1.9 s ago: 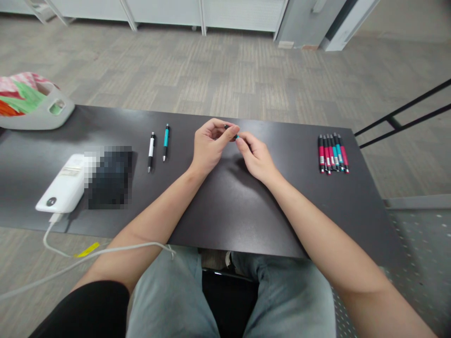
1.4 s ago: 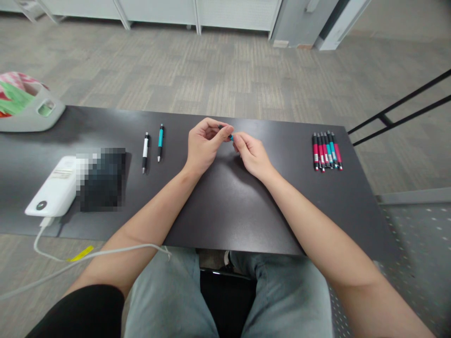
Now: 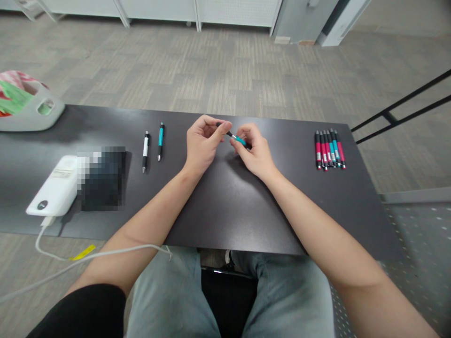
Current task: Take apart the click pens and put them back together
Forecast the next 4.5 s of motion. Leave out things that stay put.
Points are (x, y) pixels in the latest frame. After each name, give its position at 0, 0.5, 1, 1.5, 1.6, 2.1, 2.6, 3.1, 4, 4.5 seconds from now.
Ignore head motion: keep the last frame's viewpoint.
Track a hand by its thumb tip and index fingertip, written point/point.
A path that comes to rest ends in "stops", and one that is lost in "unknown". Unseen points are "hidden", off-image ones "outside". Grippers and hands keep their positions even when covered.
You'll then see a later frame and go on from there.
teal pen barrel: (242, 142) (248, 138) (252, 138) (252, 137) (252, 138) (252, 138) (251, 138) (251, 138) (252, 139) hidden
black pen grip section: (223, 129) (203, 115) (208, 114) (210, 115) (211, 115) (211, 119) (218, 135) (219, 139) stops
small pen spring: hidden (228, 124) (231, 120) (231, 121) (231, 121) (230, 122) (230, 122) (229, 123) (219, 114) (229, 118)
left hand: (237, 120)/(220, 128) (200, 93)/(198, 105) (220, 110)/(215, 113) (225, 118)/(219, 114) (227, 120)/(218, 111) (222, 128)/(213, 110) (221, 144)/(223, 126) (218, 148)/(220, 129) (219, 113)/(215, 115) (225, 125)/(227, 125)
right hand: (228, 140)/(235, 137) (233, 133)/(236, 138) (235, 129)/(238, 137) stops

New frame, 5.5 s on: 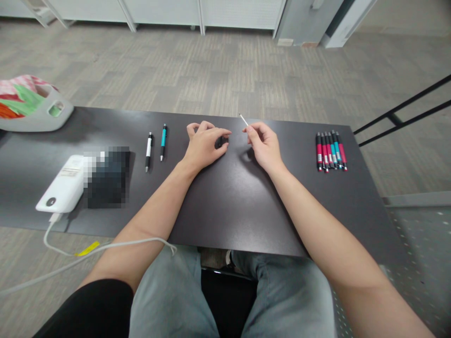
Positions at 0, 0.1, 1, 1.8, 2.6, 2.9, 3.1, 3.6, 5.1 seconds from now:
white ink refill: (245, 121) (244, 121) (227, 121) (246, 156) (235, 140) (233, 139) (231, 139) stops
left hand: (226, 145)/(232, 136) (226, 145)/(232, 136) (216, 105)/(213, 111) (244, 167)/(247, 152) (238, 152)/(241, 146) (236, 152)/(238, 145) (231, 145)/(236, 142) (225, 141)/(229, 141) (225, 142)/(226, 143)

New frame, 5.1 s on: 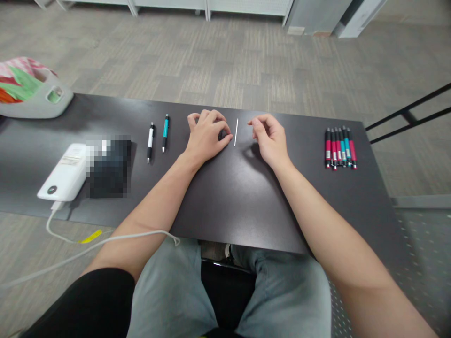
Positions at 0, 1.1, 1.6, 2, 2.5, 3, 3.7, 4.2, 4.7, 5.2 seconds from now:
teal pen barrel: hidden (247, 139) (246, 140) (248, 139) (246, 141) (255, 125) (256, 130) (257, 134) (258, 131) (261, 130)
left hand: (230, 136)/(230, 137) (229, 136)/(231, 137) (227, 134)/(227, 137) (229, 137)/(229, 125) (221, 140)/(225, 128) (226, 134)/(225, 120) (223, 112)/(221, 120) (222, 121)/(222, 124) (223, 125)/(224, 127) (231, 135)/(232, 132)
right hand: (251, 115)/(250, 127) (236, 138)/(233, 141) (234, 140)/(233, 143) (236, 139)/(236, 143) (234, 145)/(238, 147) (248, 123)/(242, 127) (250, 128)/(249, 125) (250, 140)/(252, 132) (250, 139)/(256, 125) (255, 133)/(259, 126)

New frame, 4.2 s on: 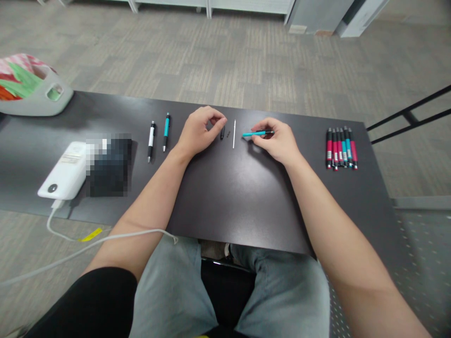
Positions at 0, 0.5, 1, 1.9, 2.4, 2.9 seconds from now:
teal pen barrel: (258, 133) (259, 131) (262, 130) (254, 132) (251, 135) (245, 138)
left hand: (223, 121)/(223, 123) (224, 124)/(225, 126) (232, 134)/(233, 131) (241, 136)/(243, 138) (238, 136)/(246, 133) (236, 127)/(238, 119)
right hand: (251, 140)/(253, 131) (251, 138)/(257, 125) (256, 132)/(260, 126) (250, 136)/(246, 133) (248, 138)/(244, 136) (246, 140)/(246, 135)

